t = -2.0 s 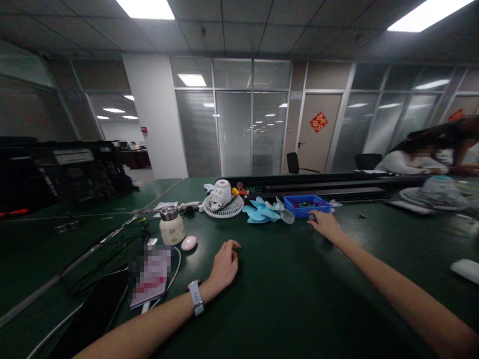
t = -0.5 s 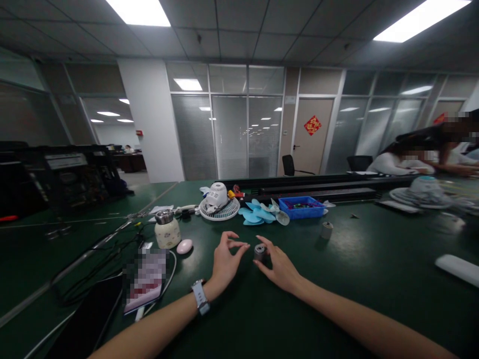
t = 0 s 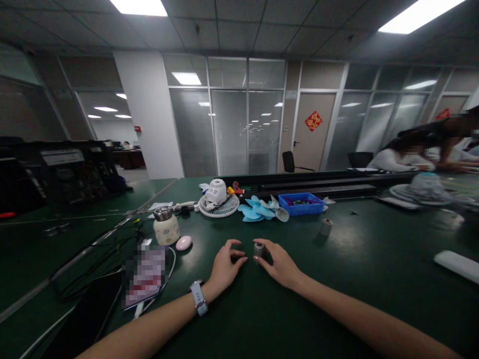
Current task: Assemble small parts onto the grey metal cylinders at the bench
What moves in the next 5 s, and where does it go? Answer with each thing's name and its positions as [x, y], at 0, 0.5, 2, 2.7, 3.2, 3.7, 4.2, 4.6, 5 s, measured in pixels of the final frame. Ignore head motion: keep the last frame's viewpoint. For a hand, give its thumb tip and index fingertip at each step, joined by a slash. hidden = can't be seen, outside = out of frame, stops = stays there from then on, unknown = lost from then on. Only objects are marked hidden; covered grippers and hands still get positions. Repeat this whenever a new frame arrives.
grey metal cylinder: [259, 250] [305, 212] [311, 219] stops
grey metal cylinder: [326, 227] [326, 227] [326, 227] [326, 227] [326, 227] [326, 227] [322, 233] [257, 250] [256, 253]
left hand: [245, 258]/[240, 245] [236, 247]/[234, 244] [234, 252]/[234, 247] [234, 251]/[234, 246] [235, 251]/[233, 246] [236, 251]/[234, 246] [237, 251]/[235, 245] [245, 251]/[242, 239] [256, 243]/[250, 233]
right hand: [258, 261]/[254, 243] [303, 214]/[304, 207] [245, 262]/[238, 256] [312, 210]/[311, 210] [311, 211]/[312, 211] [316, 208]/[318, 207] [309, 234]/[313, 224] [252, 264]/[250, 245] [254, 264]/[253, 244]

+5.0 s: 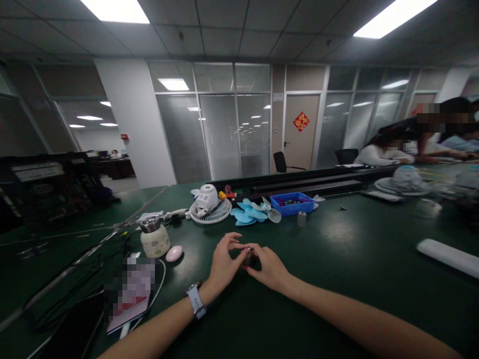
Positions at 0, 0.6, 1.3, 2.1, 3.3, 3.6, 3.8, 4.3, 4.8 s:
grey metal cylinder: [302, 218] [302, 218] [302, 218] [302, 218] [303, 217] [281, 230] [253, 252] [252, 252] [247, 254]
grey metal cylinder: [246, 258] [259, 248] [321, 222] stops
left hand: [247, 248]/[241, 237] [240, 266]/[236, 246] [222, 254]/[224, 247] [222, 258]/[224, 248] [224, 258]/[225, 249] [224, 258]/[225, 249] [224, 257]/[225, 250] [248, 249]/[244, 236] [234, 257]/[228, 246]
right hand: [247, 269]/[245, 249] [258, 255]/[258, 242] [313, 220]/[325, 206] [294, 213]/[293, 212] [300, 217]/[301, 211] [279, 231]/[278, 222] [253, 257]/[247, 241] [248, 263]/[247, 239] [247, 267]/[242, 247]

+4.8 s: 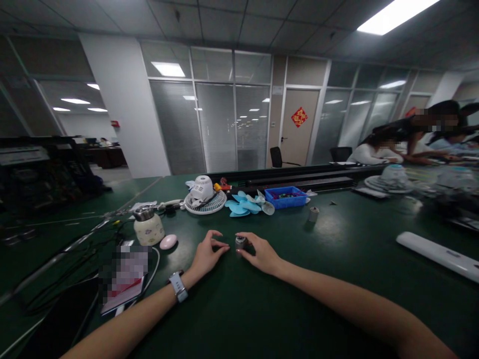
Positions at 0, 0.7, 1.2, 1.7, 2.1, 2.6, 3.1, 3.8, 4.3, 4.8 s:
grey metal cylinder: [240, 242] [293, 208] stops
grey metal cylinder: [314, 213] [314, 213] [314, 213] [314, 213] hidden hidden hidden [310, 210] [296, 218] [244, 244]
left hand: [227, 245]/[222, 235] [229, 248]/[225, 237] [214, 232]/[213, 232] [215, 233]/[214, 233] [217, 233]/[215, 234] [218, 234]/[216, 234] [219, 235]/[216, 233] [220, 235]/[216, 233] [219, 241]/[217, 236] [237, 251]/[244, 238]
right hand: [240, 254]/[236, 235] [292, 210]/[294, 205] [232, 256]/[223, 246] [243, 237]/[237, 235] [296, 205]/[293, 201] [297, 202]/[295, 199] [297, 202]/[294, 199] [303, 208]/[308, 200] [287, 220]/[292, 211] [240, 253]/[240, 236]

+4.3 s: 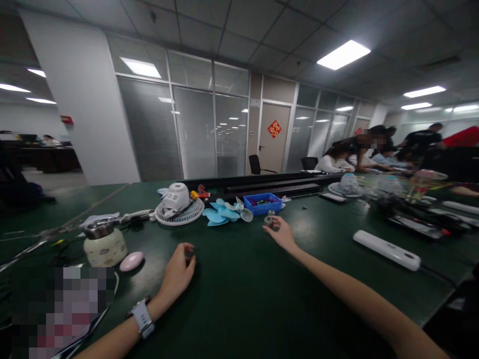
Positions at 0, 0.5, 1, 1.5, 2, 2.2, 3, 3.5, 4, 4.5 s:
grey metal cylinder: [272, 223] [221, 255] [225, 256] [220, 254] [219, 258] [217, 258] [294, 217] [290, 219] stops
left hand: [195, 255]/[193, 248] [214, 263]/[222, 249] [217, 259]/[227, 245] [215, 250]/[221, 242] [218, 253]/[222, 251] [208, 248]/[211, 247] [212, 264]/[213, 261] [190, 246]/[183, 242] [190, 252]/[183, 243] [193, 253]/[185, 244]
right hand: [265, 226]/[269, 216] [218, 265]/[218, 247] [220, 265]/[220, 247] [218, 267]/[219, 248] [217, 270]/[217, 253] [217, 270]/[217, 253] [288, 216]/[292, 211] [259, 224]/[260, 213] [213, 258]/[212, 253] [292, 208]/[292, 209]

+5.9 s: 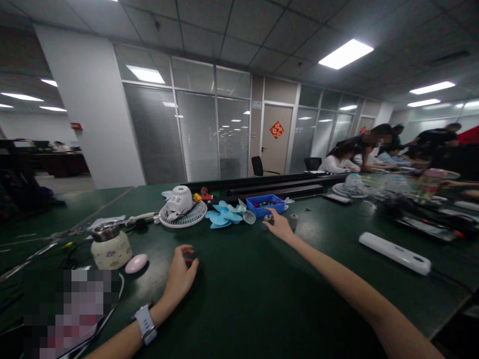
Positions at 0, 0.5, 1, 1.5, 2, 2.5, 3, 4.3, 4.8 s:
grey metal cylinder: [269, 220] [217, 259] [222, 262] [220, 262] [255, 223] [272, 216] stops
left hand: [197, 255]/[190, 246] [210, 261]/[215, 253] [219, 261]/[227, 253] [208, 254]/[207, 239] [211, 265]/[210, 246] [210, 259]/[210, 252] [196, 250]/[197, 247] [197, 256]/[197, 251] [197, 256]/[198, 251]
right hand: [264, 222]/[265, 208] [217, 274]/[217, 240] [219, 274]/[217, 244] [217, 276]/[217, 245] [252, 229]/[252, 218] [270, 220]/[271, 213] [222, 257]/[216, 245] [266, 210]/[262, 203] [272, 211]/[269, 207]

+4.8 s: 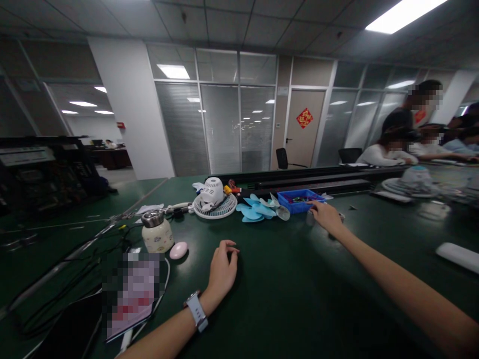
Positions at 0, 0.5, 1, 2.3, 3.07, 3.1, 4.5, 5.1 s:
grey metal cylinder: [339, 220] [339, 220] [339, 220] [261, 255] [260, 266] [260, 266] [333, 223] [336, 226]
left hand: [236, 251]/[235, 245] [236, 251]/[235, 245] [236, 251]/[235, 246] [254, 258]/[260, 248] [257, 263]/[256, 260] [257, 263]/[254, 261] [252, 264]/[245, 251] [235, 245]/[232, 245]
right hand: [312, 208]/[308, 203] [313, 209]/[308, 206] [325, 215]/[332, 204] [262, 266]/[256, 239] [263, 278]/[253, 252] [263, 278]/[253, 252] [328, 223]/[332, 212] [251, 269]/[245, 259]

